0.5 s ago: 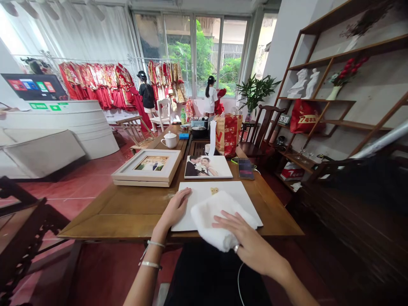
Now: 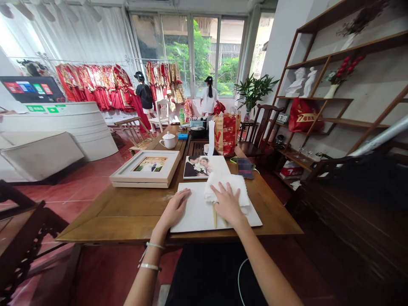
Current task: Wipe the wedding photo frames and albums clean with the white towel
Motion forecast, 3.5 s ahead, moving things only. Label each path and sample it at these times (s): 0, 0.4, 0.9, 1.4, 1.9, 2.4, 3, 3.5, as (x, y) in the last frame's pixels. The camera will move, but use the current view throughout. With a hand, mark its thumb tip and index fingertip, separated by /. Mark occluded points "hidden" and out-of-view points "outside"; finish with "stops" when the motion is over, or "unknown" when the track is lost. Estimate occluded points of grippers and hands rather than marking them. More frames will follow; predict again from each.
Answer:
white towel: (226, 189) (228, 232) (234, 185) (250, 219) (226, 194) (237, 215) (216, 217) (222, 198)
right hand: (218, 203)/(211, 186) (250, 270)/(211, 241) (233, 199)/(222, 184) (266, 242)/(237, 223) (222, 210)/(203, 190) (234, 222)/(216, 201) (217, 247)/(191, 222) (208, 212)/(204, 192)

